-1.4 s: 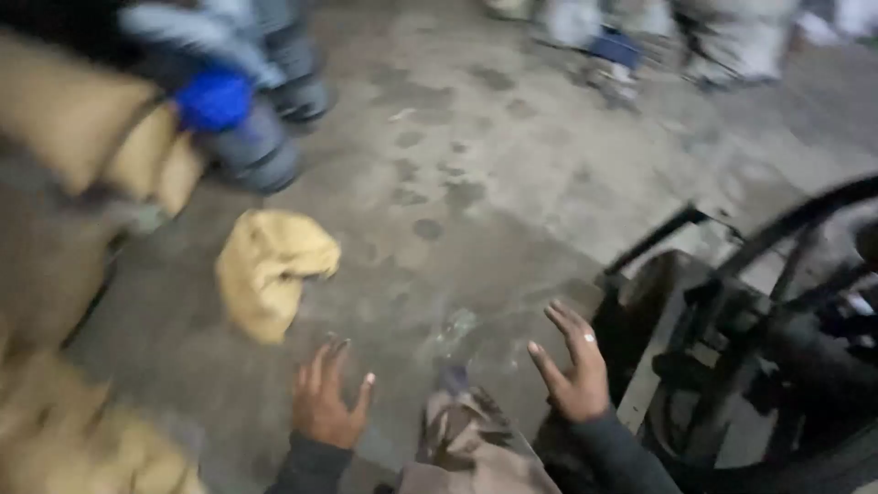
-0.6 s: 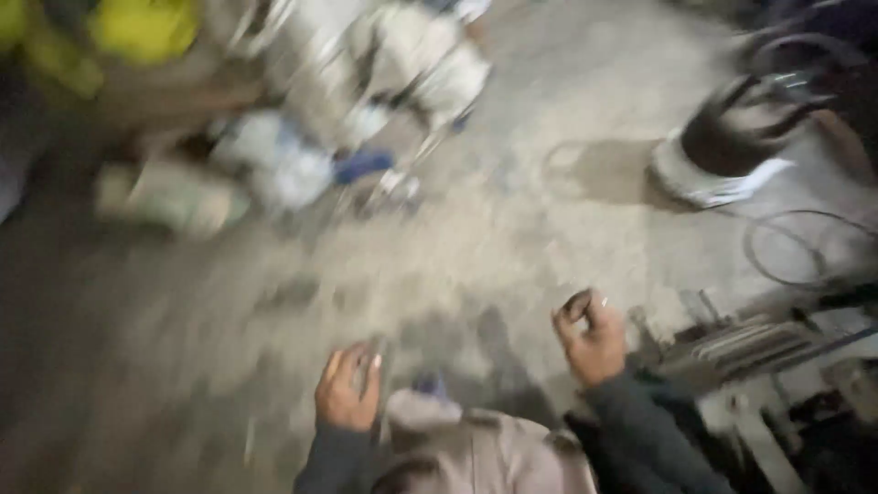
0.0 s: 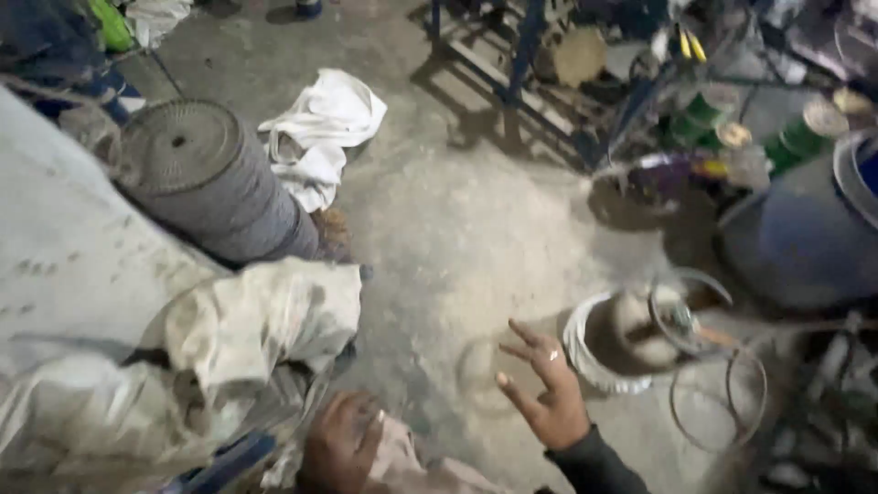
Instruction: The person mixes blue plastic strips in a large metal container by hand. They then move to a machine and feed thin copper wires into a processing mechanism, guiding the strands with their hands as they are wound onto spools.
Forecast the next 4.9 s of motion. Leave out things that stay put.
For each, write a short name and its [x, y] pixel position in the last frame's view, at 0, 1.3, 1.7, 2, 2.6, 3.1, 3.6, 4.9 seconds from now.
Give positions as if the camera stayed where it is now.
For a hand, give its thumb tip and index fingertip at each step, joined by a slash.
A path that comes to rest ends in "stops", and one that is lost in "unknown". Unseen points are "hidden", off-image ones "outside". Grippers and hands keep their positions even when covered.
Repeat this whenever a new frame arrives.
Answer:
left hand: [379, 405]/[375, 387] outside outside outside outside outside outside outside
right hand: [502, 369]/[504, 343] outside outside outside outside outside outside outside

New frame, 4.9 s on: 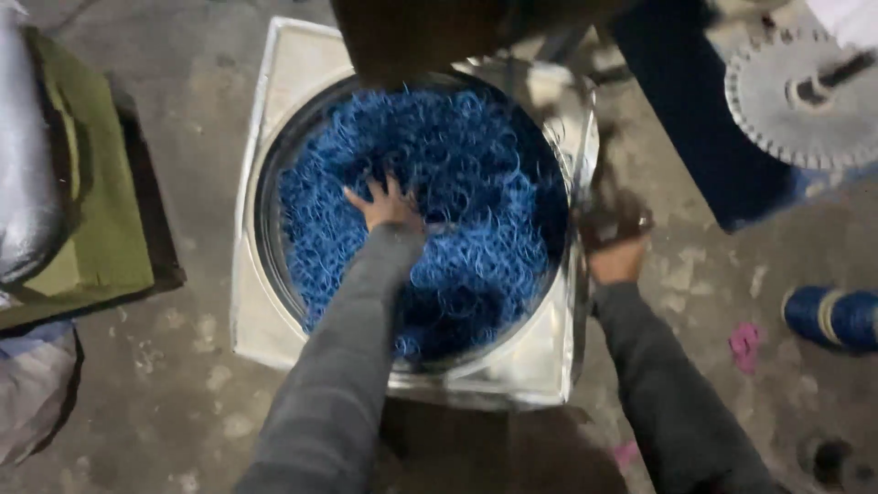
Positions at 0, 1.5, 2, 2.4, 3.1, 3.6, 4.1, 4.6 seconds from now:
large metal drum container with square rim: [414, 217] [423, 216] [424, 217] [433, 241] [467, 250] [478, 245] stops
pile of curly blue plastic strips: [418, 222] [425, 219] [439, 228] [449, 260] [469, 273] [477, 255] [471, 274] [482, 266]
left hand: [426, 196]/[408, 179] [431, 215]/[410, 191] [443, 254]/[426, 212] [431, 277]/[437, 258] [471, 290]/[471, 261] [437, 278]/[455, 262] [408, 308]/[394, 254] [415, 279]/[404, 253]
right hand: [572, 214]/[615, 194] [519, 180]/[549, 165] [579, 227]/[587, 226] [575, 302]/[580, 314] [535, 393]/[545, 398] [472, 252]/[495, 200] [467, 319]/[490, 263] [472, 320]/[493, 272]

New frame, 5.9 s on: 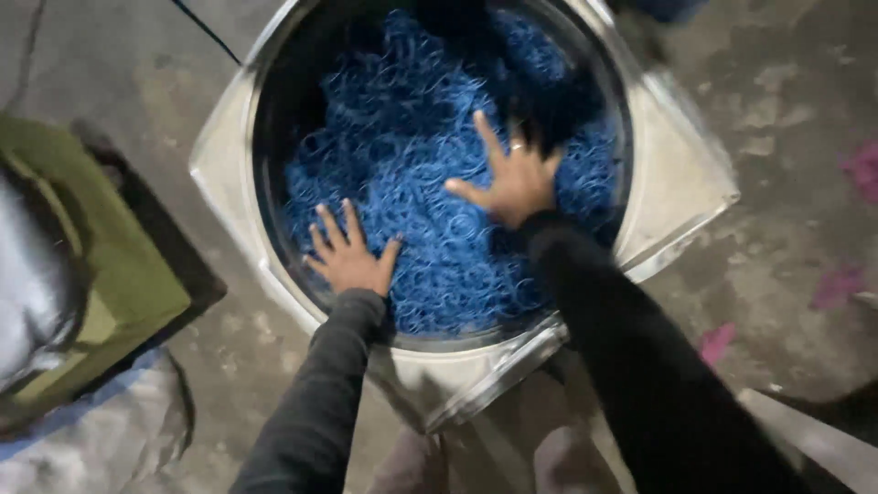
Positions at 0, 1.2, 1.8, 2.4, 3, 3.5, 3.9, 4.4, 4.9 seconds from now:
left hand: [399, 241]/[347, 203] [454, 192]/[416, 133] [427, 445]/[398, 389] outside outside outside unknown
right hand: [449, 186]/[479, 114] [495, 201]/[527, 147] [470, 432]/[481, 371] unknown

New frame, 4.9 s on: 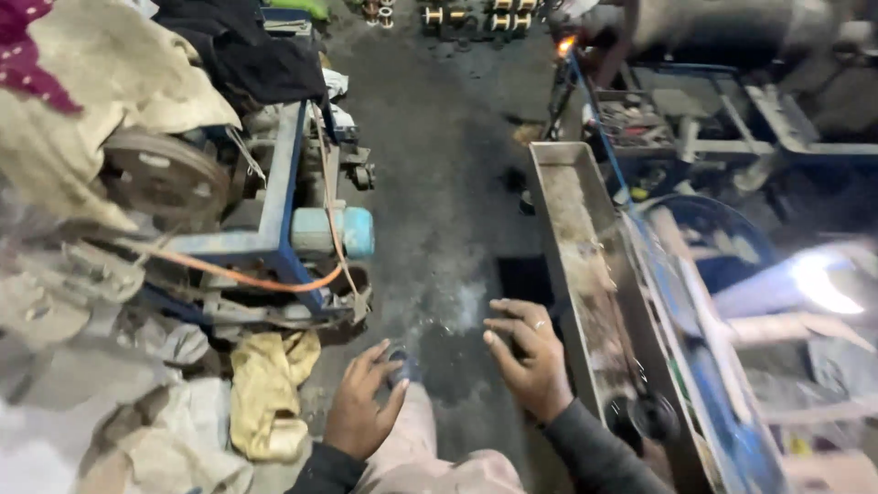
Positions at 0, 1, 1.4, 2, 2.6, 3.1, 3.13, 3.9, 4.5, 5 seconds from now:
bunch of thin copper wires: hidden [555, 57] [555, 57] [555, 57] [555, 57] [555, 57] [555, 57] [555, 57] [555, 57] [545, 75]
left hand: [404, 383]/[401, 363] [414, 3]/[412, 6] outside outside outside outside outside outside outside outside
right hand: [489, 333]/[487, 325] outside outside outside outside outside outside outside outside/[521, 5] [539, 15]/[540, 15]

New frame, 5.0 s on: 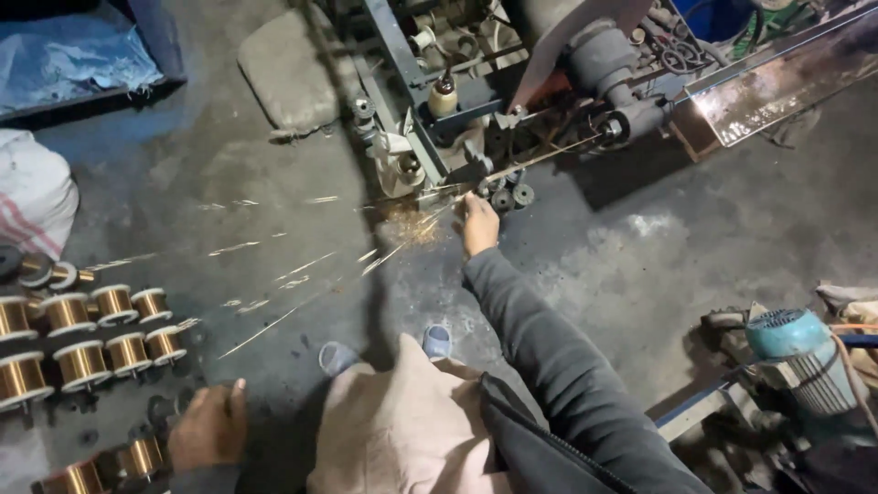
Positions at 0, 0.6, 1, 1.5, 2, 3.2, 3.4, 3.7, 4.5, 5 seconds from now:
bunch of thin copper wires: [477, 187] [494, 182] [501, 177] [506, 179] [503, 182] [501, 183] [504, 181] [503, 181] [498, 180] [495, 184]
left hand: [240, 387]/[227, 406] [279, 352]/[266, 368] [280, 352]/[273, 367] [287, 355]/[283, 356] [288, 354]/[279, 364] [284, 354]/[276, 365] [284, 353]/[275, 369] [282, 356]/[275, 374] [330, 337]/[330, 307] [356, 311]/[368, 283]
right hand: [470, 196]/[462, 197] [464, 199]/[455, 200] [563, 149]/[575, 143] [574, 139]/[590, 142] [590, 149]/[593, 153] [581, 151]/[579, 152] [581, 164]/[576, 167] [579, 142]/[586, 138] [588, 150]/[581, 154] [585, 155]/[578, 157]

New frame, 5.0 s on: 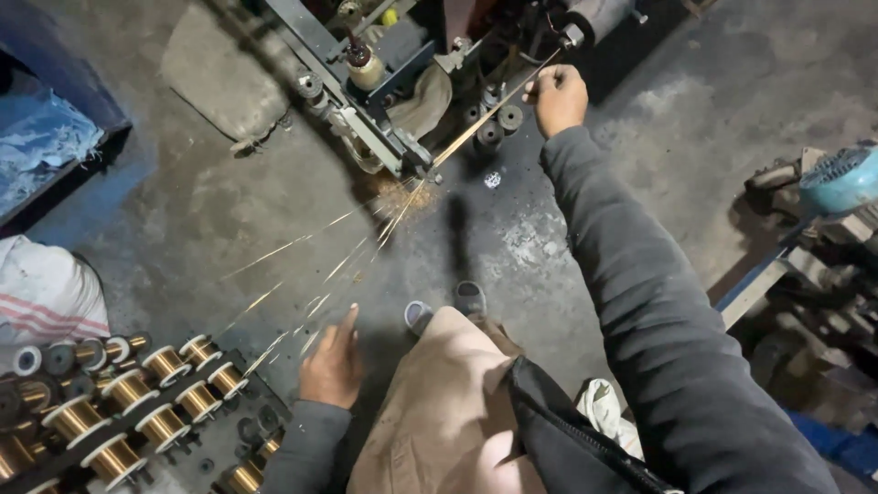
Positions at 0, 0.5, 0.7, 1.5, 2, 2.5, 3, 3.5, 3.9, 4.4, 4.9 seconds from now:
bunch of thin copper wires: [457, 144] [456, 139] [458, 138] [458, 147] [458, 147] [473, 142] [490, 137] [506, 126] [514, 125] [507, 122] [502, 125]
left hand: [353, 340]/[354, 308] [359, 314]/[364, 284] [365, 308]/[369, 273] [385, 275]/[401, 247] [380, 288]/[389, 254] [448, 266]/[452, 244] [529, 69]/[538, 63] [537, 68]/[543, 74] [541, 79]/[549, 82] [536, 81]/[537, 89] [527, 101]/[529, 96]
right hand: [549, 73]/[541, 78] [541, 78]/[536, 80] [534, 87]/[529, 86] [469, 159]/[464, 164] [544, 88]/[552, 82] [554, 64]/[553, 64] [559, 89]/[561, 86] [555, 88]/[550, 84] [557, 90]/[552, 86] [557, 98]/[551, 97] [539, 128]/[529, 119]

